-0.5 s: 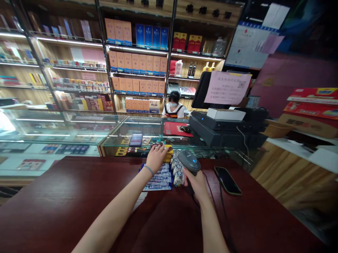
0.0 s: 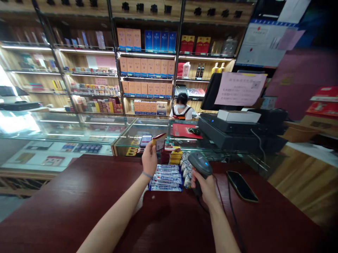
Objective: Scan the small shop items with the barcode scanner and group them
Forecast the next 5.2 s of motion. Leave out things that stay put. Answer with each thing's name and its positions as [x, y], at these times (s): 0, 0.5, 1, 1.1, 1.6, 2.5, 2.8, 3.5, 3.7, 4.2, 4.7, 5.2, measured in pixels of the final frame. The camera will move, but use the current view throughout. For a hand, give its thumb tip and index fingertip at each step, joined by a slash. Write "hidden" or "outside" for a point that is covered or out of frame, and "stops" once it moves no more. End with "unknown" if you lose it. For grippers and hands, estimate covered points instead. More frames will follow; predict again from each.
gray handheld barcode scanner: [200, 164] [163, 176] [156, 184] [157, 184] [161, 180] [164, 179] [164, 178] [172, 173] [181, 168] [199, 163] [199, 163] [193, 164]
red and yellow snack packet: [158, 142] [129, 160] [127, 160] [127, 161] [120, 159] [106, 162] [108, 160] stops
red and yellow snack packet: hidden hidden hidden hidden hidden hidden hidden hidden hidden hidden [174, 150] [151, 153]
left hand: [155, 147]/[156, 143] [130, 163]/[127, 162] [127, 164]/[126, 161] [127, 163]/[126, 161] [119, 160]/[119, 162] [105, 167]/[111, 164] [109, 165]/[113, 161] [121, 159]/[122, 153] [143, 158]/[145, 150] [176, 157]/[181, 150] [176, 156]/[181, 151] [146, 159]/[146, 153]
right hand: [191, 170]/[191, 174] [159, 185]/[159, 180] [156, 195]/[153, 181] [157, 195]/[154, 181] [157, 189]/[158, 182] [159, 186]/[164, 192] [160, 186]/[164, 191] [167, 178]/[169, 179] [175, 175]/[178, 177] [191, 169]/[194, 175] [191, 169]/[193, 174] [185, 171]/[188, 178]

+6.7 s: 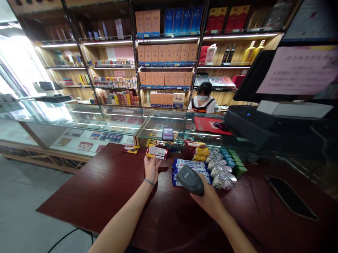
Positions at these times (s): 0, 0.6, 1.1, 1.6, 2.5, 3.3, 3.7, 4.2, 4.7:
gray handheld barcode scanner: [190, 180] [193, 178] [195, 177] [195, 177] [229, 165] [244, 165] [238, 167] [193, 178] [190, 181]
red and yellow snack packet: [157, 152] [139, 145] [131, 149] stops
red and yellow snack packet: hidden hidden hidden hidden hidden [207, 146] [173, 148] [159, 153] [160, 153]
left hand: [156, 154]/[152, 155] [138, 148]/[135, 147] [128, 154]/[132, 152] [132, 153]/[136, 151] [185, 153]/[188, 147] [201, 150]/[208, 146] [170, 150]/[165, 148] [157, 156]/[154, 156] [157, 156]/[154, 155]
right hand: [192, 191]/[191, 175] [193, 187]/[192, 174] [193, 185]/[193, 174] [193, 183]/[194, 173] [220, 172]/[220, 170] [235, 171]/[237, 172] [227, 173]/[228, 177] [194, 189]/[192, 174] [192, 192]/[190, 178]

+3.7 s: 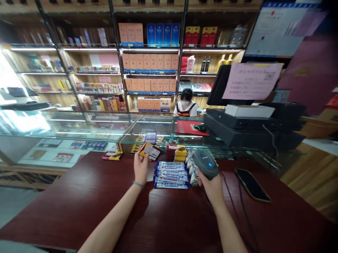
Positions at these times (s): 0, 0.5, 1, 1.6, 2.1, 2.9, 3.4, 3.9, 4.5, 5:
gray handheld barcode scanner: [205, 163] [169, 178] [167, 181] [170, 179] [171, 178] [171, 179] [173, 177] [200, 162] [206, 162] [204, 162]
red and yellow snack packet: [149, 151] [140, 157] [140, 158] [125, 151] [112, 156] stops
left hand: [148, 154]/[145, 152] [138, 160]/[135, 161] [138, 160]/[135, 160] [123, 154]/[121, 154] [110, 161]/[111, 158] [115, 158]/[118, 156] [119, 159]/[119, 154] [164, 154]/[167, 149] [179, 155]/[185, 150] [166, 156]/[168, 151]
right hand: [197, 170]/[199, 173] [170, 188]/[169, 174] [168, 191]/[167, 178] [170, 189]/[169, 176] [170, 187]/[170, 175] [170, 186]/[170, 177] [171, 185]/[171, 174] [192, 169]/[194, 169] [199, 167]/[201, 170] [195, 169]/[197, 166]

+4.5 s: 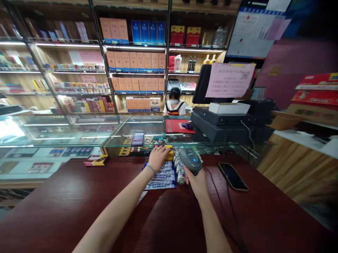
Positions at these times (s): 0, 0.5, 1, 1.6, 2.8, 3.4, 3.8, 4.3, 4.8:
gray handheld barcode scanner: [191, 160] [188, 160] [175, 166] [151, 184] [158, 179] [158, 178] stops
red and yellow snack packet: [165, 148] [159, 151] [121, 161] [118, 162] [107, 157] [95, 160] [96, 159] stops
left hand: [166, 155]/[171, 150] [151, 157]/[154, 152] [121, 162]/[118, 163] [118, 164]/[115, 165] [105, 160]/[103, 161] [90, 165]/[96, 163] [96, 164]/[101, 161] [99, 162]/[104, 158] [98, 163]/[104, 158]
right hand: [183, 166]/[186, 168] [180, 167]/[183, 164] [167, 175]/[170, 170] [153, 194]/[152, 175] [156, 188]/[157, 175] [155, 184]/[158, 175] stops

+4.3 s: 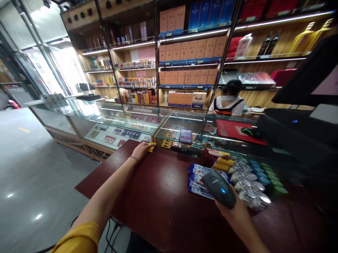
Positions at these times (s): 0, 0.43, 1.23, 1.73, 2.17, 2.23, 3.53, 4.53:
gray handheld barcode scanner: [219, 188] [220, 188] [264, 186] [275, 186] [275, 187] [274, 186] [204, 191] [212, 189]
red and yellow snack packet: hidden hidden hidden hidden [222, 156] [222, 157] [170, 155] [156, 145]
left hand: [149, 148]/[153, 146] [149, 149]/[153, 146] [200, 158]/[203, 156] [224, 165]/[233, 157] [222, 163]/[228, 161] [220, 163]/[226, 161] [168, 159]/[166, 158] [156, 149]/[155, 147]
right hand: [215, 194]/[217, 185] [217, 194]/[218, 184] [249, 191]/[251, 198] [260, 190]/[261, 199] [259, 190]/[259, 197] [258, 190]/[259, 197] [207, 206]/[204, 187] [211, 198]/[211, 184]

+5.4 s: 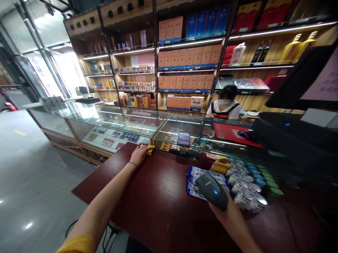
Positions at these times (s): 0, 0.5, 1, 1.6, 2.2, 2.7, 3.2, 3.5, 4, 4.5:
gray handheld barcode scanner: [212, 190] [212, 191] [225, 187] [268, 185] [275, 188] [255, 185] [210, 191] [208, 192] [209, 190] [211, 191]
red and yellow snack packet: hidden hidden hidden hidden [222, 160] [189, 158] [176, 159] [176, 159] [175, 159] [164, 150]
left hand: [148, 152]/[151, 150] [150, 155]/[149, 149] [164, 154]/[165, 147] [214, 168]/[225, 161] [220, 166]/[230, 164] [190, 161]/[185, 156] [175, 162]/[171, 159] [174, 162]/[171, 160] [174, 161]/[170, 159] [163, 153]/[159, 155]
right hand: [209, 198]/[211, 186] [209, 198]/[211, 186] [220, 194]/[220, 189] [254, 191]/[256, 196] [261, 191]/[263, 199] [244, 191]/[246, 191] [212, 205]/[211, 185] [209, 205]/[207, 186] [211, 204]/[209, 188] [211, 201]/[208, 186]

